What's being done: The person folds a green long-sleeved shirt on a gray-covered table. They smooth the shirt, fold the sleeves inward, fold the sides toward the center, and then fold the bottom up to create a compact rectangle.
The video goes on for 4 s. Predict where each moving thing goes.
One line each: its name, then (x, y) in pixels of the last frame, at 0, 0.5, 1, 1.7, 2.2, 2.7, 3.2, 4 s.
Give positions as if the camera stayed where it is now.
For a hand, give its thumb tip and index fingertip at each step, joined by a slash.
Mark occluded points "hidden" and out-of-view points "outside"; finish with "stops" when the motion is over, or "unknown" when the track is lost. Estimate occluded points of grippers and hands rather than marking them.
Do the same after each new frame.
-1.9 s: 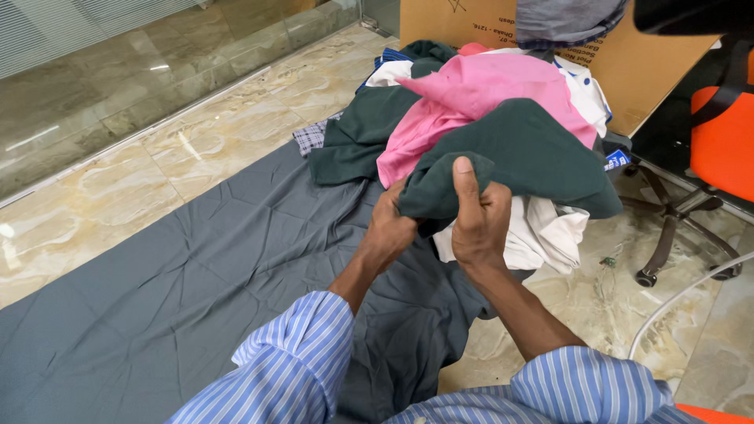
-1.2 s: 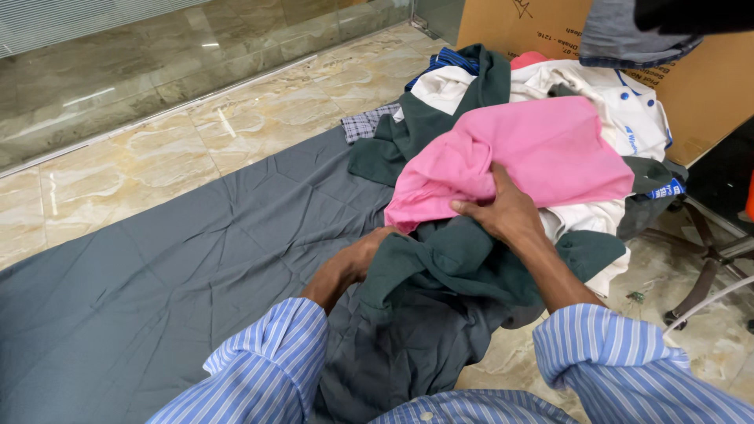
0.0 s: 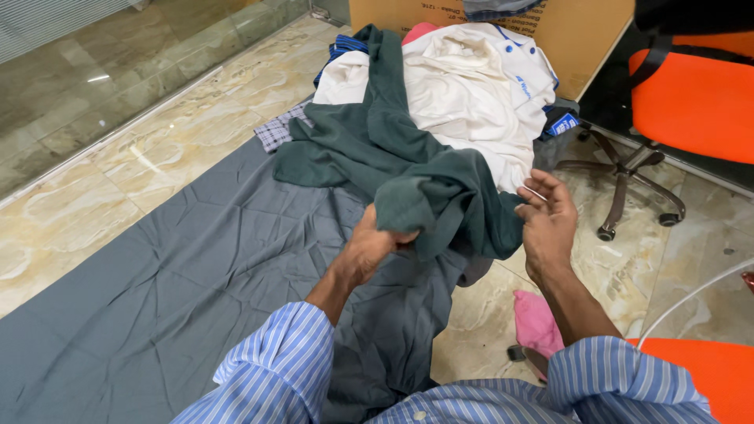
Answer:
green long-sleeved shirt: (406, 171) (316, 164) (291, 196) (271, 210) (266, 238) (279, 270) (292, 258) (420, 270)
left hand: (415, 229)/(404, 198) (265, 175)/(294, 174) (231, 235)/(241, 233) (239, 284)/(261, 271) (267, 305)/(266, 335) (257, 295)/(277, 240) (293, 284)/(290, 254) (465, 265)/(421, 252)
right hand: (520, 210)/(533, 174) (375, 224)/(400, 171) (391, 137)/(396, 129) (275, 234)/(298, 250) (290, 212)/(288, 192) (285, 292)/(286, 267) (315, 358)/(315, 276) (553, 262)/(520, 243)

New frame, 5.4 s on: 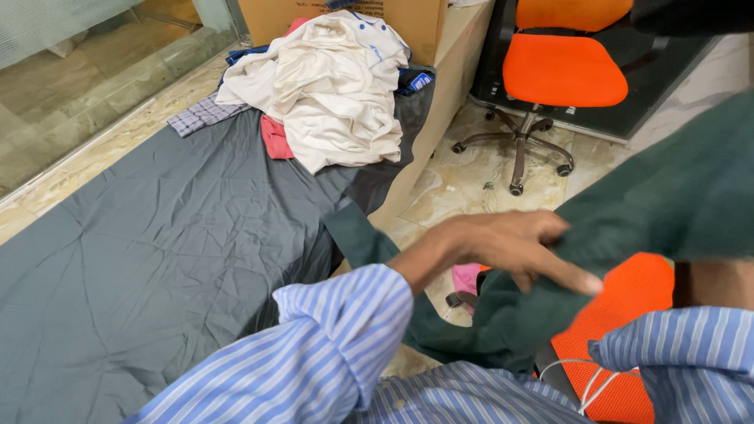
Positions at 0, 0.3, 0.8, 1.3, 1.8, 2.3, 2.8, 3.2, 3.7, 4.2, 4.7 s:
green long-sleeved shirt: (577, 247) (495, 229) (360, 232) (212, 236) (136, 238) (187, 276) (177, 276) (189, 274) (190, 282) (192, 284) (191, 294)
left hand: (587, 287)/(561, 278) (437, 162)/(441, 180) (264, 206)/(245, 231) (37, 227)/(43, 225) outside outside (41, 324)/(11, 312) (104, 313)/(89, 304) (117, 335)/(95, 323) (179, 394)/(159, 362) outside
right hand: (715, 111)/(724, 103) (552, 148)/(589, 95) (451, 131)/(429, 111) (304, 84)/(280, 73) (200, 63)/(191, 56) (152, 146)/(140, 112) (220, 193)/(218, 182) (256, 219)/(258, 199) (278, 222)/(297, 201) (289, 227)/(308, 209) (291, 224)/(308, 211)

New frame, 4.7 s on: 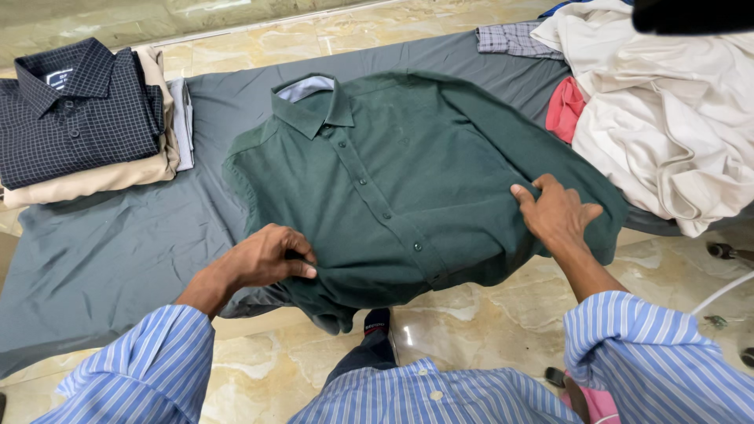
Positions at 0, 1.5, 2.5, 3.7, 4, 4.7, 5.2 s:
green long-sleeved shirt: (401, 194) (396, 205) (377, 214) (428, 216) (425, 216) (415, 223) (381, 211)
left hand: (315, 275)/(313, 266) (357, 108)/(346, 86) (341, 141)/(326, 122) (407, 204)/(429, 186) (388, 193)/(421, 179) (353, 190)/(362, 181) (304, 166)/(323, 145)
right hand: (515, 192)/(536, 189) (516, 217)/(543, 217) (512, 207)/(536, 207) (471, 195)/(478, 134) (475, 189)/(459, 166) (478, 171)/(486, 173) (495, 210)/(485, 201)

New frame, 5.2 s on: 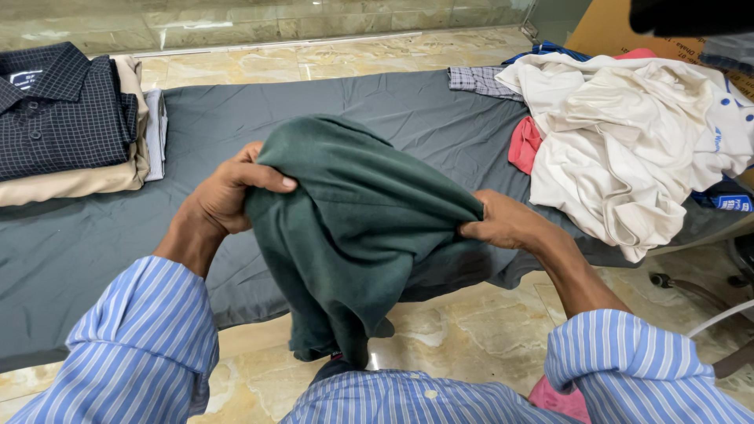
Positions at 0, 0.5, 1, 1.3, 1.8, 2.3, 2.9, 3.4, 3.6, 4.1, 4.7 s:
green long-sleeved shirt: (353, 230) (367, 220) (375, 245) (373, 294) (396, 289) (417, 281) (443, 288) (432, 237) (408, 213) (357, 177) (345, 187)
left hand: (281, 183)/(302, 164) (275, 155)/(292, 136) (283, 195)/(292, 184) (286, 280)/(283, 273) (289, 271)/(276, 278) (303, 316)/(295, 271) (280, 260)/(261, 252) (259, 159)/(243, 161) (222, 93)/(214, 87) (200, 42)/(193, 44) (221, 92)/(211, 105)
right hand: (460, 234)/(451, 225) (508, 135)/(500, 146) (476, 160)/(462, 190) (446, 251)/(460, 268) (521, 271)/(512, 257) (565, 219)/(558, 208) (637, 204)/(630, 193) (703, 112)/(669, 119) (648, 64)/(616, 67) (490, 35)/(476, 31) (437, 68)/(442, 65)

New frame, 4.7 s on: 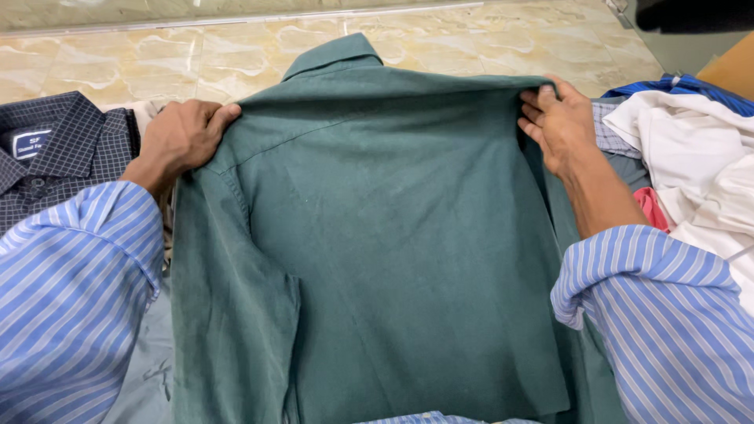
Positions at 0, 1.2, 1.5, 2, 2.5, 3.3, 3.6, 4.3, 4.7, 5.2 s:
green long-sleeved shirt: (389, 247) (407, 285) (400, 289) (398, 325) (392, 326) (394, 336) (387, 333) (397, 308) (383, 294) (394, 291)
left hand: (234, 111)/(223, 122) (346, 305)/(347, 265) (335, 318)/(337, 276) (365, 271)/(350, 268) (413, 293)/(429, 301) (299, 269)/(259, 278) (363, 269)/(330, 226) (370, 169)/(377, 173) (392, 161)/(373, 170) (398, 123)/(400, 127)
right hand: (543, 88)/(549, 79) (601, 292)/(630, 272) (665, 305)/(678, 263) (503, 316)/(490, 266) (546, 331)/(552, 291) (574, 399)/(577, 369) (550, 408)/(556, 375) (543, 407)/(546, 372) outside/(530, 368) (536, 422)/(526, 375)

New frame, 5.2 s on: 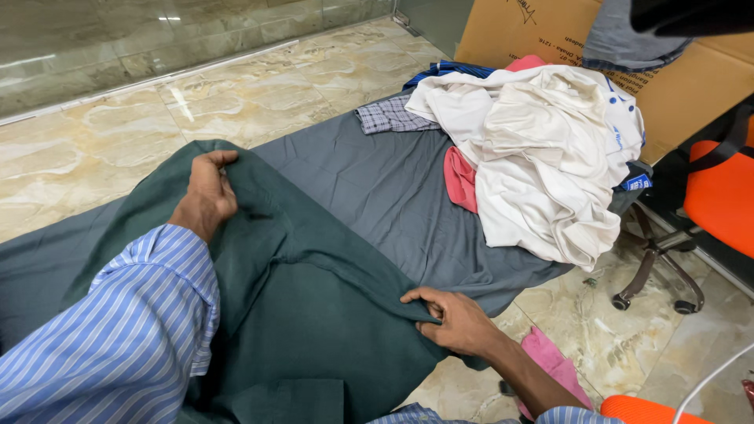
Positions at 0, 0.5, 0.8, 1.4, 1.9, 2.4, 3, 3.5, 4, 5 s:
green long-sleeved shirt: (283, 289) (285, 286) (279, 287) (260, 293) (273, 298) (279, 297) (282, 302) (286, 299) (280, 296) (309, 375)
left hand: (234, 148)/(240, 151) (278, 162)/(262, 185) (256, 159)/(261, 172) (220, 167)/(218, 180) (219, 157)/(199, 149) (221, 153)/(209, 154) (251, 156)/(230, 134) (245, 161)/(231, 148) (211, 141)/(201, 141) outside
right hand: (423, 332)/(407, 302) (427, 330)/(412, 301) (444, 333)/(426, 299) (449, 349)/(436, 319) (439, 295)/(442, 292) (414, 287)/(426, 297) (416, 284)/(425, 300) (417, 288)/(427, 302) (414, 311)/(415, 308) (470, 280)/(464, 270)

